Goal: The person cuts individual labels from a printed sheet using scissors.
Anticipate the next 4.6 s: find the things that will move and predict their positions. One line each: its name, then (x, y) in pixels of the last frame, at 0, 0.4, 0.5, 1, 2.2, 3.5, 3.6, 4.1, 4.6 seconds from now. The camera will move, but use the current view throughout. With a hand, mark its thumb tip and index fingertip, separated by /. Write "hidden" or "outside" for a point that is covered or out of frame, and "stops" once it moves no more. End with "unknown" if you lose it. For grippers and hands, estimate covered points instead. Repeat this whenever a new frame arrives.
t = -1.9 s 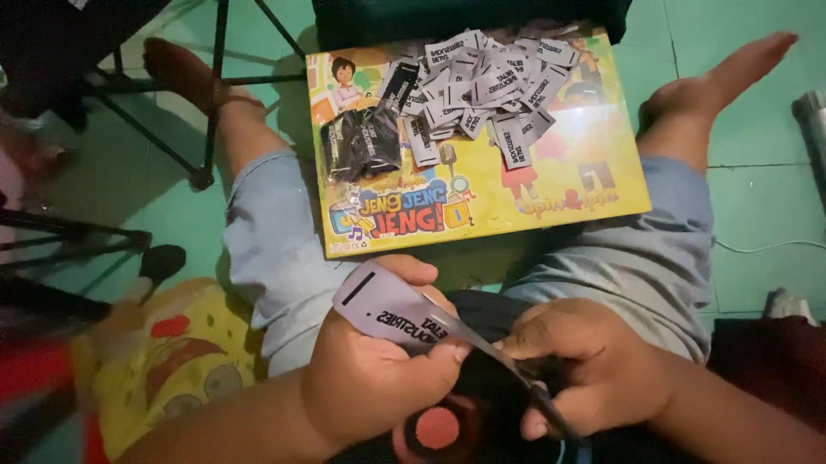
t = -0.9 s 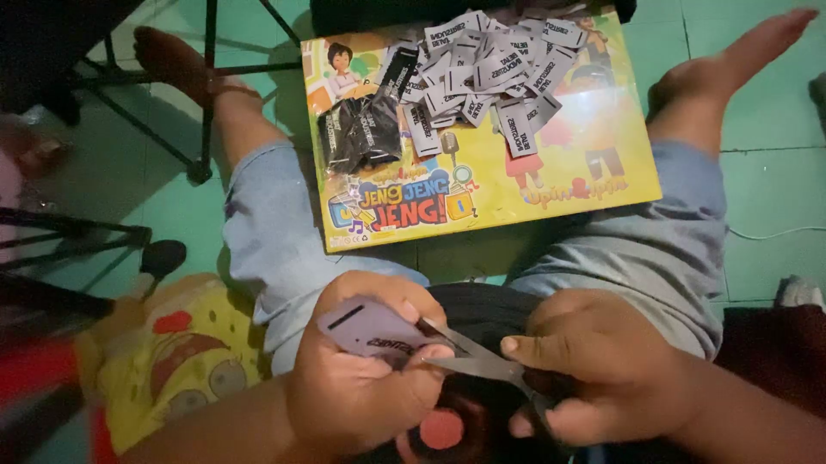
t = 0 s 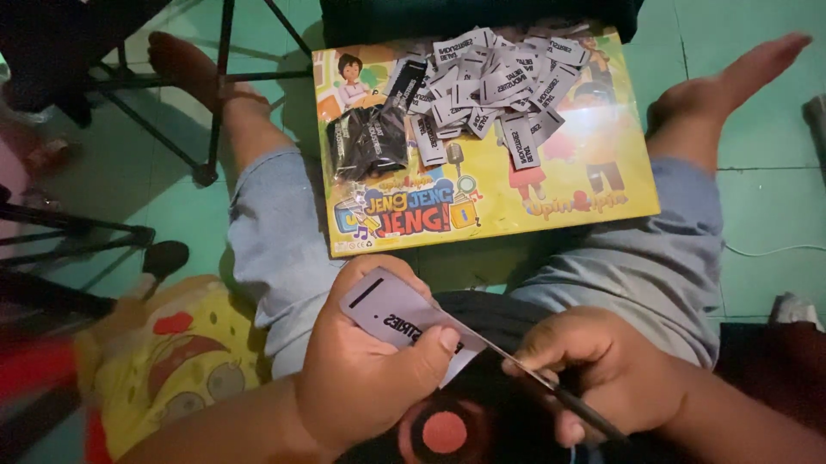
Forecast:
black-handled scissors: (529, 371) (529, 373) (529, 375) (528, 375) (513, 372) stops
white label with black print: (407, 322) (408, 327) (408, 328) (406, 327) (398, 326) (416, 346) (416, 346) (415, 350) (413, 343)
left hand: (441, 332)/(417, 292) (445, 340)/(416, 295) (445, 342)/(415, 296) (441, 341)/(412, 296) (442, 340)/(409, 297) (461, 371)/(434, 326) (462, 371)/(433, 325) (461, 373)/(430, 323) (461, 371)/(427, 320)
right hand: (569, 437)/(514, 372) (569, 440)/(515, 373) (569, 443)/(513, 373) (556, 440)/(509, 378) (533, 435)/(508, 368) (525, 445)/(512, 365) stops

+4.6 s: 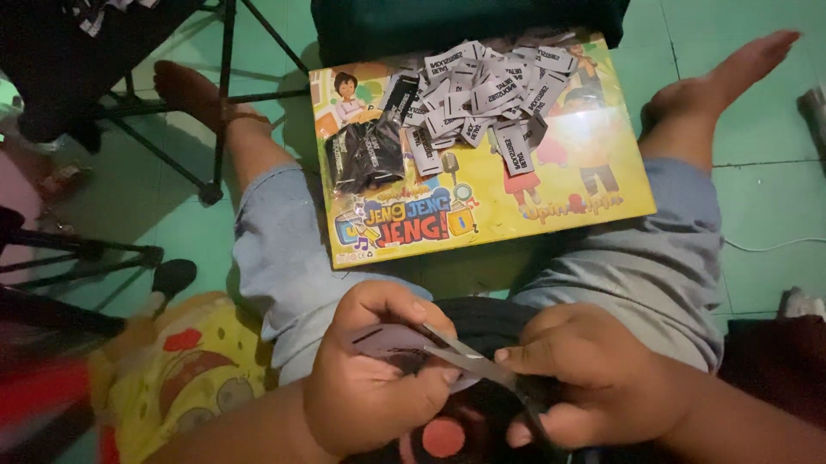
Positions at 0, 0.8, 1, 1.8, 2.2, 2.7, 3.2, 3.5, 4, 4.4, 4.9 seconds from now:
black-handled scissors: (498, 374) (499, 366) (498, 367) (497, 368) (499, 372) (499, 370) (499, 369) (500, 368) (519, 383) (519, 377) (505, 367)
white label with black print: (403, 345) (400, 326) (400, 335) (402, 335) (412, 344) (412, 345) (414, 346) (415, 346) (424, 342) stops
left hand: (450, 371)/(416, 323) (438, 342)/(437, 323) (436, 341)/(439, 329) (441, 348)/(448, 347) (450, 361)/(454, 358) (448, 361)/(457, 355) (454, 355)/(458, 353) (450, 357)/(455, 354) (454, 345)/(454, 349) (458, 340)/(456, 346) (461, 352)/(452, 357)
right hand: (514, 438)/(495, 359) (513, 425)/(497, 353) (510, 428)/(495, 355) (511, 430)/(494, 358) (510, 439)/(498, 363) (516, 440)/(500, 355) (513, 434)/(500, 355) (513, 432)/(499, 353) (562, 459)/(510, 389) (559, 456)/(515, 390) (536, 447)/(507, 381)

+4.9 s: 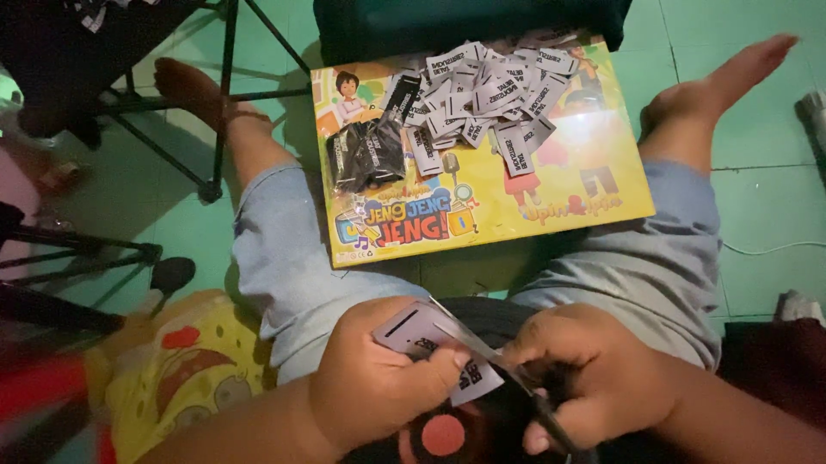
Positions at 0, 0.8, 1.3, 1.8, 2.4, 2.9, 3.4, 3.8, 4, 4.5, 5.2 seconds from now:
left hand: (461, 350)/(452, 355) (446, 359)/(451, 360) (449, 357)/(450, 357) (453, 349)/(446, 356) (452, 343)/(449, 352) (458, 356)/(459, 355) (458, 357)/(462, 351) (459, 352)/(454, 352) (451, 345)/(454, 350) (439, 334)/(448, 322) (451, 342)/(455, 334)
right hand: (536, 445)/(507, 380) (518, 442)/(493, 358) (516, 439)/(492, 358) (513, 433)/(486, 358) (515, 439)/(490, 363) (520, 445)/(499, 379) (518, 443)/(501, 359) (514, 439)/(487, 358) (511, 435)/(484, 359) stops

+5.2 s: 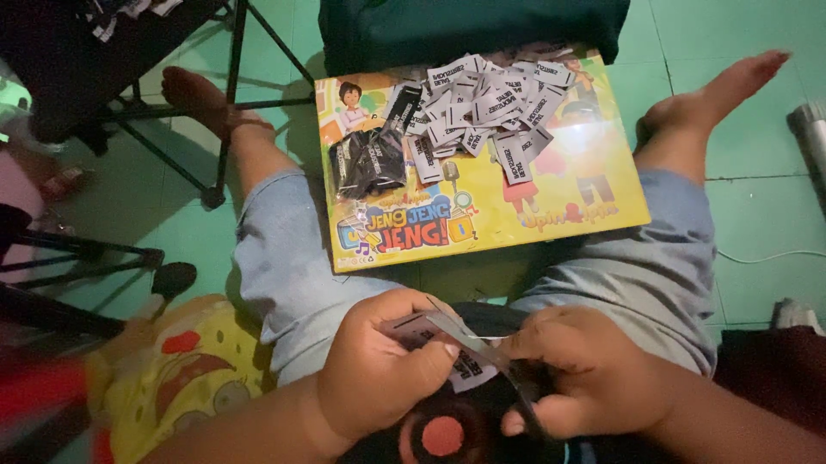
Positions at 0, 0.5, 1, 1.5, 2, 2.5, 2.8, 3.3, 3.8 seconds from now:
left hand: (453, 341)/(457, 334) (449, 346)/(455, 337) (454, 349)/(459, 346) (456, 351)/(457, 345) (458, 346)/(458, 339) (445, 334)/(451, 330) (442, 332)/(445, 326) (442, 330)/(445, 319) (453, 339)/(454, 336)
right hand: (512, 430)/(487, 361) (505, 430)/(480, 361) (511, 436)/(497, 370) (509, 432)/(486, 354) (503, 424)/(483, 350) (503, 421)/(486, 349) (499, 418)/(486, 346) (503, 420)/(489, 353) (508, 428)/(500, 358)

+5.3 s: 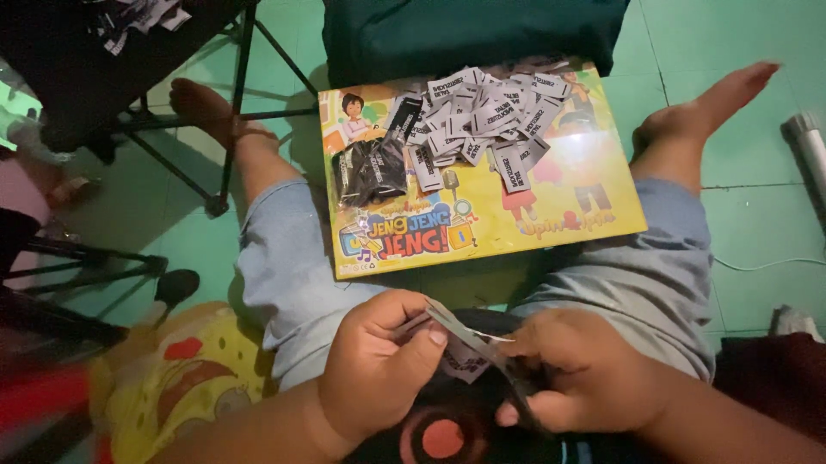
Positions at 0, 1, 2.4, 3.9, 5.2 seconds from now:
left hand: (439, 331)/(446, 331) (451, 329)/(450, 335) (456, 345)/(458, 342) (457, 342)/(464, 338) (449, 336)/(452, 336)
right hand: (504, 421)/(485, 358) (527, 439)/(503, 381) (501, 424)/(488, 363) (503, 429)/(479, 361) (502, 421)/(479, 360)

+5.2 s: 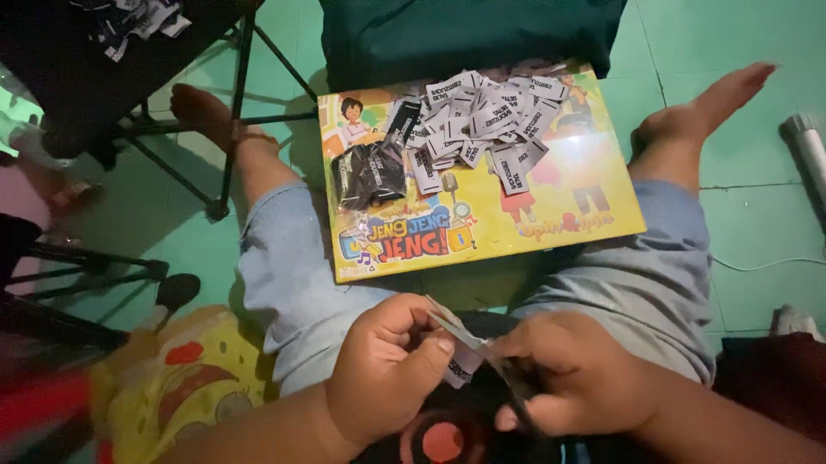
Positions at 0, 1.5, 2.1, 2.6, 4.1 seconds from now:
black-handled scissors: (487, 352) (486, 352) (535, 336) (528, 252) (507, 247)
white label with black print: (458, 356) (459, 352) (448, 340) (443, 305) (468, 346)
left hand: (448, 338)/(452, 338) (449, 339)/(458, 329) (440, 316)/(442, 319) (423, 286)/(421, 283) (453, 319)/(449, 323)
right hand: (502, 422)/(479, 361) (493, 416)/(474, 358) (512, 351)/(505, 305) (519, 257)/(523, 254) (459, 336)/(467, 336)

